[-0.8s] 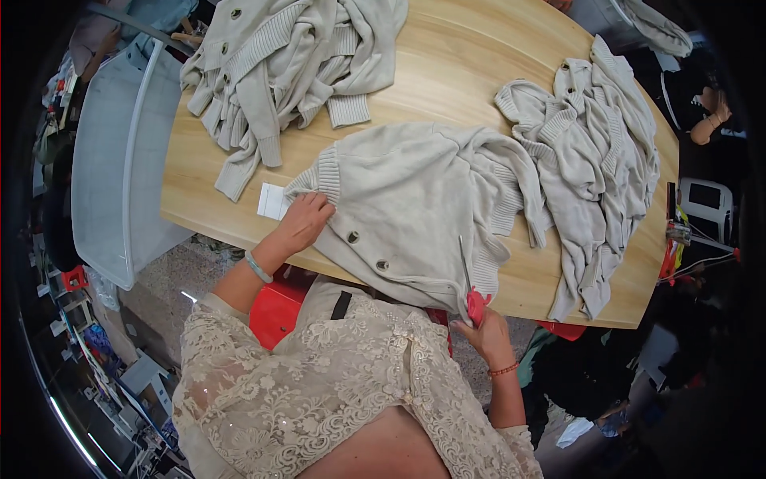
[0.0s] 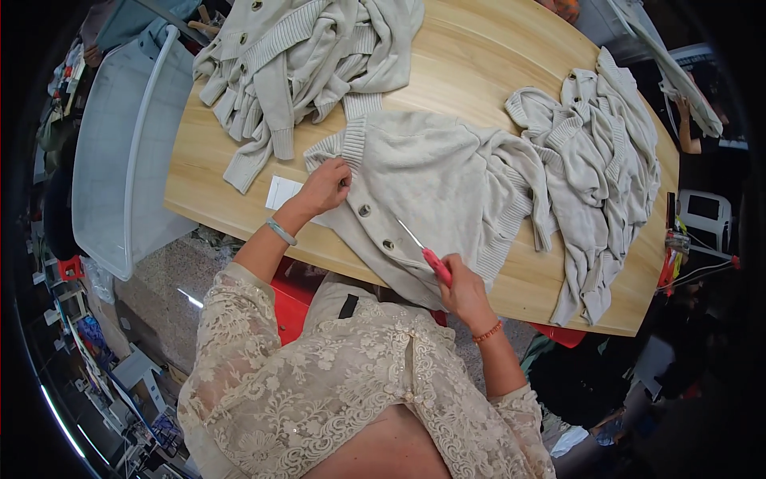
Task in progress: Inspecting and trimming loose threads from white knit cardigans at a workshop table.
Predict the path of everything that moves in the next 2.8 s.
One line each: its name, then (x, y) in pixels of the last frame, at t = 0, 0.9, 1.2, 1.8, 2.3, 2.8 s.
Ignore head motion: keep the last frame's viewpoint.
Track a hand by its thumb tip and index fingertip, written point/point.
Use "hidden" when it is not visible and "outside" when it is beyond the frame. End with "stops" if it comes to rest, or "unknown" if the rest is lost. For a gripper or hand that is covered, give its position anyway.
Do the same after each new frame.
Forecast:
white knit cardigan with dark buttons: (429, 198) (419, 196) (419, 197) (438, 179) stops
red-handled scissors: (430, 256) (407, 271) (447, 270) (452, 295) (440, 274) (461, 304)
left hand: (344, 186)/(346, 180) (363, 221)/(361, 214) (374, 222)/(371, 208) (391, 200)/(396, 188) (398, 222)/(404, 215) (422, 248)/(426, 237)
right hand: (439, 276)/(445, 265) (420, 291)/(425, 277) (464, 295)/(466, 268) (467, 312)/(465, 297) (441, 294)/(450, 288) (460, 324)/(469, 317)

